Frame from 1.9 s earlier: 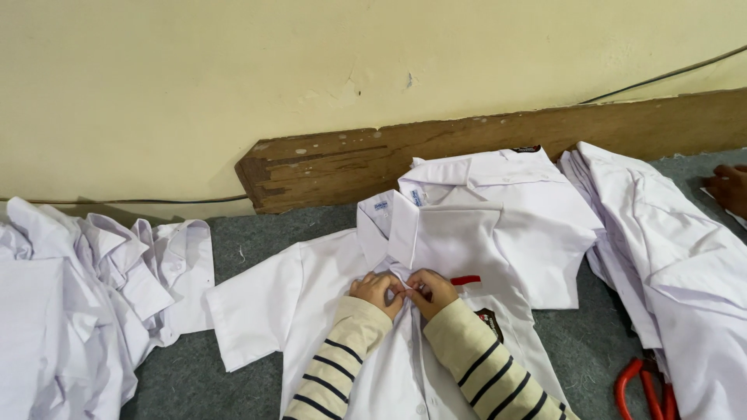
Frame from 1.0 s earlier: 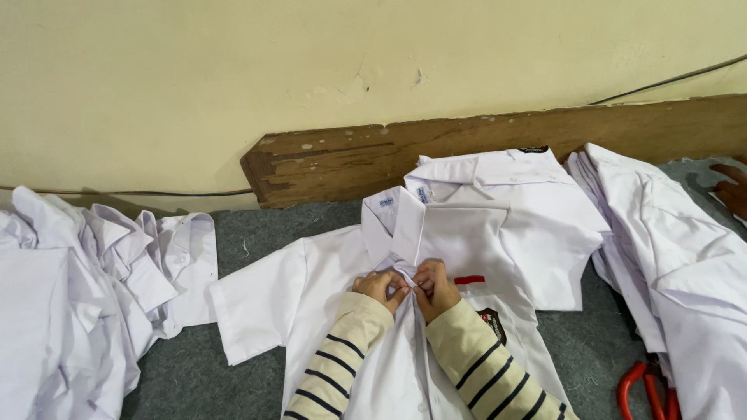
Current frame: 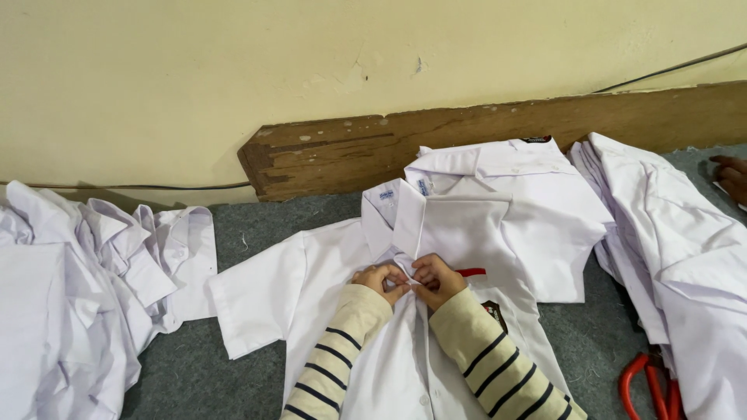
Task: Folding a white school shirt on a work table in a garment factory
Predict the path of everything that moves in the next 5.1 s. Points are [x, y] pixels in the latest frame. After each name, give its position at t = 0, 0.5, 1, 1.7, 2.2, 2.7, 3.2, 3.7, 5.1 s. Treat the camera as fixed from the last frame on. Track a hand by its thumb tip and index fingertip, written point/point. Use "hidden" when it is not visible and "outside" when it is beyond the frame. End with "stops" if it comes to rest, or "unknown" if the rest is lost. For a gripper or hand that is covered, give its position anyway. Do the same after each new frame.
left hand: [408, 289]/[403, 281] [409, 289]/[403, 282] [409, 288]/[402, 282] [406, 285]/[397, 280] [404, 286]/[398, 279] [402, 285]/[398, 279] [401, 286]/[396, 280] [402, 286]/[391, 264] [389, 256]/[391, 241]
right hand: [413, 289]/[414, 267] [415, 289]/[416, 265] [424, 282]/[417, 263] [408, 289]/[410, 269] [412, 291]/[413, 272] [411, 291]/[415, 271] [410, 290]/[412, 275] [413, 285]/[413, 277] outside

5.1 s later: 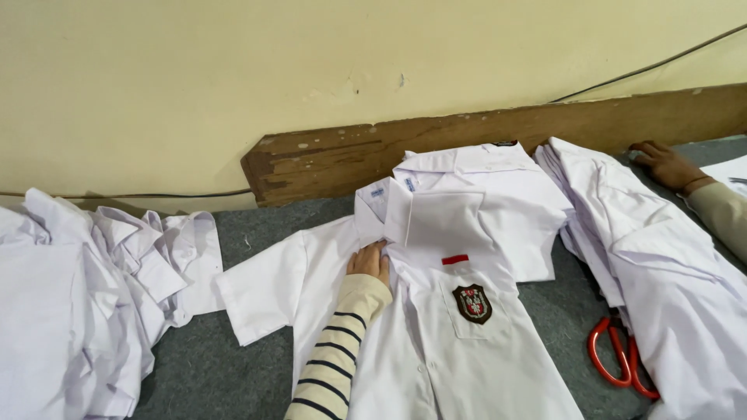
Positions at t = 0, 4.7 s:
right hand: outside [557, 368]/[553, 359]

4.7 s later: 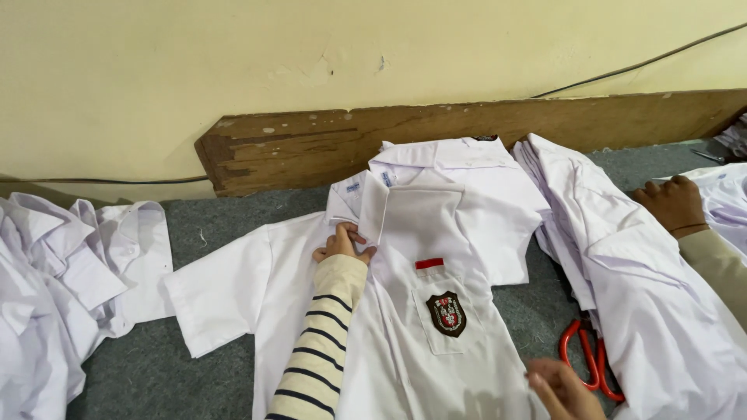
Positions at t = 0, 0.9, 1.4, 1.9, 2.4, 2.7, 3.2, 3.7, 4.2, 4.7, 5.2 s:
left hand: [372, 251]/[355, 234] [370, 246]/[356, 234] [366, 242]/[357, 233] [363, 242]/[356, 235] [383, 314]/[373, 313] [386, 322]/[379, 320] stops
right hand: [531, 359]/[526, 350] [497, 281]/[505, 288] [419, 310]/[399, 282] [390, 314]/[400, 312] [392, 320]/[399, 316] [395, 319]/[402, 317] [396, 320]/[402, 319] [398, 323]/[400, 322] [407, 321]/[396, 320] [391, 323]/[396, 319] [392, 326]/[394, 318]

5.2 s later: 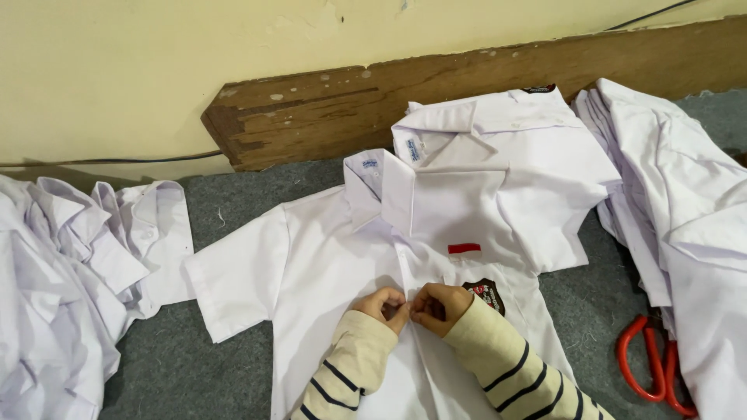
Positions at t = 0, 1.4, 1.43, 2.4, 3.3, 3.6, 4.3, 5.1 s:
left hand: [408, 310]/[403, 307] [407, 308]/[402, 307] [407, 308]/[402, 307] [410, 308]/[405, 303] [407, 314]/[403, 303] [405, 316]/[402, 282] [409, 314]/[403, 281] [414, 317]/[390, 270]
right hand: [415, 319]/[418, 310] [418, 317]/[421, 311] [417, 316]/[422, 311] [416, 310]/[420, 307] [419, 306]/[421, 305] [418, 305]/[421, 308] [414, 305]/[416, 302] [419, 304]/[412, 291]

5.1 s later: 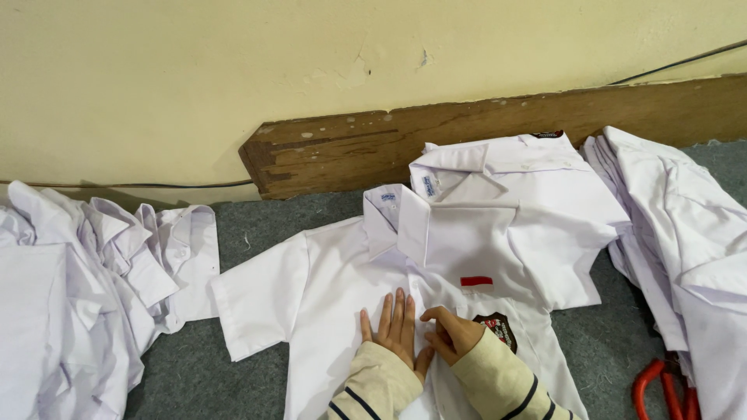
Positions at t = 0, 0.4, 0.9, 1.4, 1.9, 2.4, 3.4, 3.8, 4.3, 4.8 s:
white short-sleeved school shirt: [427, 359] [428, 359] [427, 358] [428, 358] [426, 358] [427, 362] [431, 352] [469, 407] [441, 291] [432, 304]
left hand: [429, 348]/[408, 298] [432, 348]/[409, 298] [432, 350]/[410, 298] [432, 350]/[410, 299] [432, 350]/[410, 299] [430, 351]/[412, 300] [310, 232]/[297, 223] [233, 206]/[203, 206] [353, 179]/[326, 142] [418, 271]/[417, 264]
right hand: [434, 335]/[427, 321] [432, 338]/[427, 338] [432, 341]/[432, 339] [430, 340]/[431, 339] [428, 340]/[426, 338] [426, 335]/[428, 332] [536, 206]/[543, 198] [715, 176]/[719, 175] [501, 169]/[518, 124] [434, 293]/[446, 287]

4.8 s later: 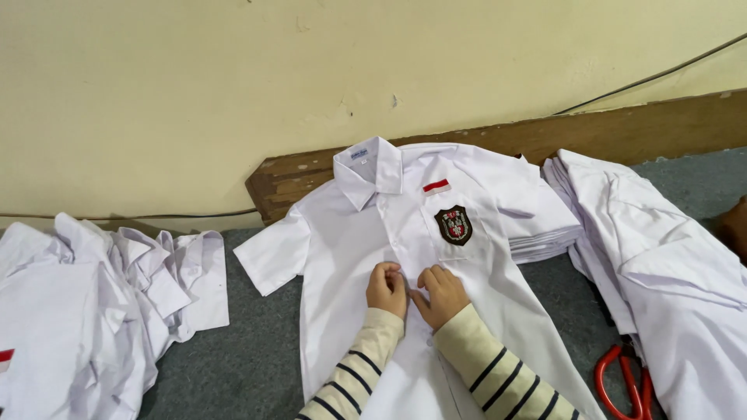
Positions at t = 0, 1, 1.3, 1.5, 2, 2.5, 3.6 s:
left hand: [398, 275]/[397, 269] [411, 295]/[406, 289] stops

